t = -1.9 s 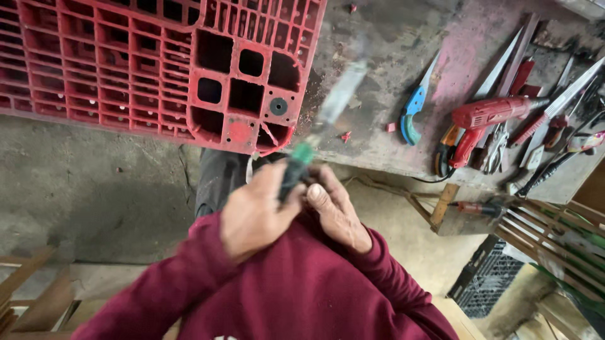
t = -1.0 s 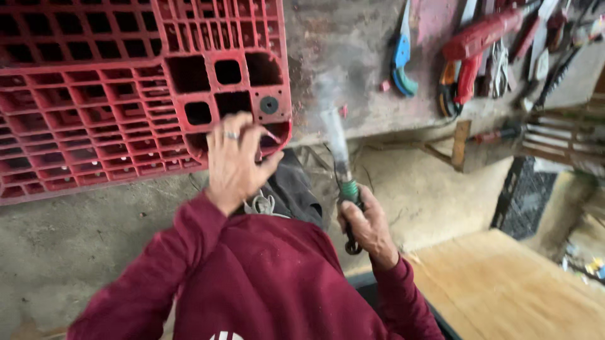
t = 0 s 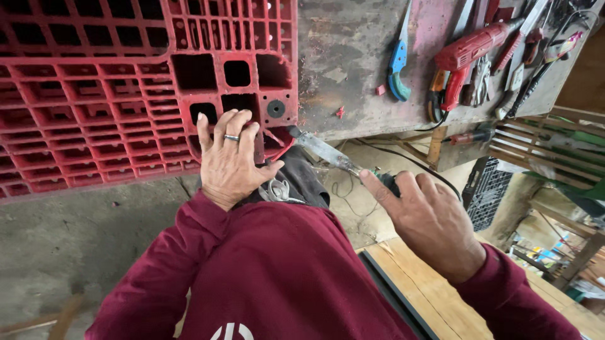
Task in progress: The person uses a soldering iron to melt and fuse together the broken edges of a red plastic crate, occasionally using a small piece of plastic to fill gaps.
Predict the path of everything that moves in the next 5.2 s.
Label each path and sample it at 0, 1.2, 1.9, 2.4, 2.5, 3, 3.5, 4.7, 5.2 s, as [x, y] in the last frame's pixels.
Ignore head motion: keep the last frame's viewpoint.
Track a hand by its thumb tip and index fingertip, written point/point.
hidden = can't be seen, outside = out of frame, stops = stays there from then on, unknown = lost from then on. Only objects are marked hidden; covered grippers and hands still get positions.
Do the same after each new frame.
soldering iron with green and black handle: [348, 166] [344, 168] [340, 148] [326, 127] [336, 126] [340, 165] [334, 168] [321, 173] [321, 172]
left hand: [281, 162]/[254, 126] [275, 170]/[238, 133] [270, 178]/[249, 138] [285, 193]/[281, 186] [285, 192]/[282, 185] [282, 183]/[277, 175] [282, 189]/[282, 179] [290, 190]/[280, 185] [285, 194]/[280, 188]
right hand: [397, 200]/[365, 171] [378, 190]/[364, 167] [377, 177]/[360, 158] [345, 180]/[324, 146] [347, 185]/[331, 148] [332, 200]/[337, 173] [333, 205]/[332, 182] [329, 194]/[337, 178] [335, 190]/[348, 175]

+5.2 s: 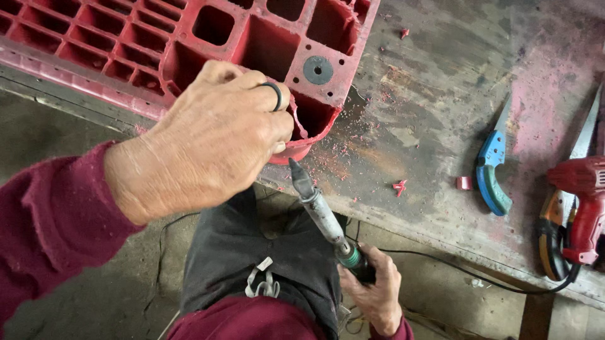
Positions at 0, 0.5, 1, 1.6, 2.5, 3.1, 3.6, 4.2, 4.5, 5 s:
soldering iron with green and black handle: [331, 229] [334, 225] [337, 222] [324, 220] [311, 212] [304, 212] [304, 214] [346, 235] [340, 225] [350, 213]
left hand: [279, 147]/[276, 140] [273, 139]/[278, 129] [280, 144]/[273, 143] [289, 134]/[275, 136] [275, 144]/[273, 137] [283, 140]/[277, 137] [286, 137]/[279, 134] [281, 131]/[283, 131] [279, 132]/[277, 129] [266, 136]/[266, 133]
right hand: [341, 267]/[367, 247] [345, 264]/[370, 243] [345, 260]/[372, 239] [327, 256]/[350, 237] [312, 250]/[333, 229] [297, 249]/[315, 226] [297, 249]/[316, 226] [349, 268]/[364, 245] [356, 258]/[377, 233] [367, 248]/[389, 222]

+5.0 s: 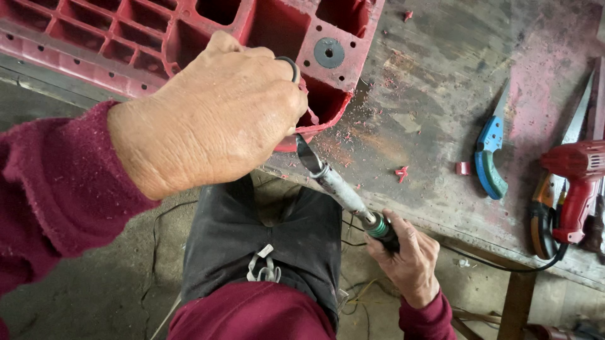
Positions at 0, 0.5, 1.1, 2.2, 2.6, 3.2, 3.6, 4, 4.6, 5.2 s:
soldering iron with green and black handle: [351, 199] [367, 189] [369, 192] [363, 208] [365, 207] [370, 200] [375, 204] [373, 200] [368, 199] [369, 207]
left hand: [270, 117]/[269, 114] [287, 129]/[285, 115] [281, 158]/[288, 133] [276, 151]/[285, 136] [277, 146]/[285, 137] [277, 149]/[282, 139] [276, 150]/[281, 141] [271, 152]/[282, 136] [276, 143]/[283, 137] [274, 143]/[281, 135]
right hand: [368, 234]/[391, 208] [388, 214]/[409, 187] [399, 217]/[416, 183] [389, 235]/[407, 206] [390, 235]/[409, 207] [398, 227]/[412, 195] [403, 232]/[418, 200] [404, 230]/[419, 196] [395, 226]/[415, 196] [392, 233]/[408, 206]

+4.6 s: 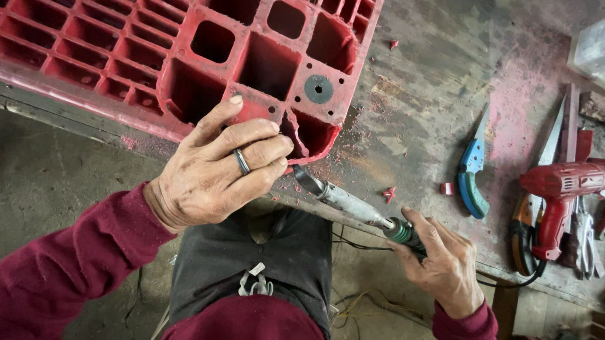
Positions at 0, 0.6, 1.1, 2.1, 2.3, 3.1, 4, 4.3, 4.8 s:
left hand: [274, 168]/[281, 163] [272, 168]/[279, 161] [275, 170]/[283, 165] [273, 175]/[277, 164] [268, 181]/[277, 172] stops
right hand: [392, 239]/[409, 209] [388, 245]/[403, 218] [387, 242]/[401, 217] [385, 234]/[398, 202] [384, 234]/[397, 202] [384, 234]/[395, 202] [384, 239]/[396, 213] [382, 236]/[394, 212] [381, 231]/[390, 202]

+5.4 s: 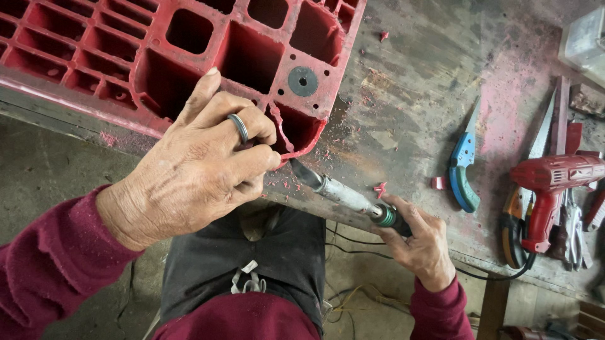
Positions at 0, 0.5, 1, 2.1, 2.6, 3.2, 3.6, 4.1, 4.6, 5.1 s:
soldering iron with green and black handle: [354, 200] [354, 199] [354, 198] [334, 232] [280, 230] [274, 229] [264, 232] [288, 230] [317, 234] [320, 231]
left hand: [257, 176]/[270, 166] [257, 174]/[270, 166] [258, 172]/[271, 166] [261, 168]/[272, 161] [251, 160]/[282, 158] [251, 165]/[277, 162] [251, 166]/[278, 163] [250, 174]/[283, 167] [248, 182]/[279, 174] [250, 180]/[250, 174]
right hand: [376, 225]/[387, 195] [375, 225]/[386, 195] [374, 225]/[384, 195] [328, 275]/[321, 251] [285, 281]/[267, 261] [280, 276]/[260, 261] [261, 281]/[243, 265] [279, 275]/[275, 258] [322, 270]/[341, 248] [328, 266]/[348, 245]

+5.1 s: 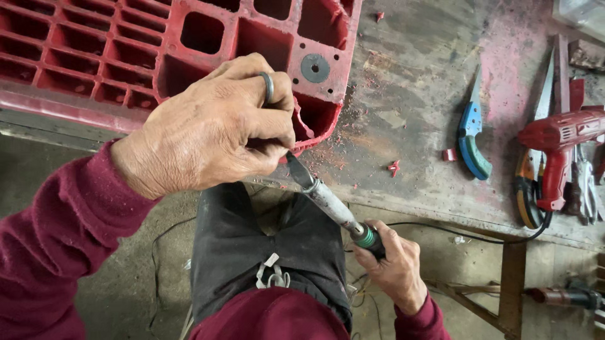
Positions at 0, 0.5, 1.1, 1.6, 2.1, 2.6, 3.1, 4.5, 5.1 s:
left hand: [282, 155]/[281, 148] [274, 158]/[278, 148] [259, 155]/[265, 153] [268, 158]/[273, 146] [271, 151]/[278, 141] [271, 151]/[266, 140] [268, 152]/[272, 140] [270, 156]/[274, 144] [266, 153]/[269, 148]
right hand: [353, 245]/[370, 221] [361, 241]/[375, 216] [362, 237]/[380, 207] [359, 240]/[376, 210] [356, 239]/[377, 207] [357, 238]/[377, 206] [357, 237]/[377, 205] [357, 236]/[376, 210] [359, 237]/[380, 205]

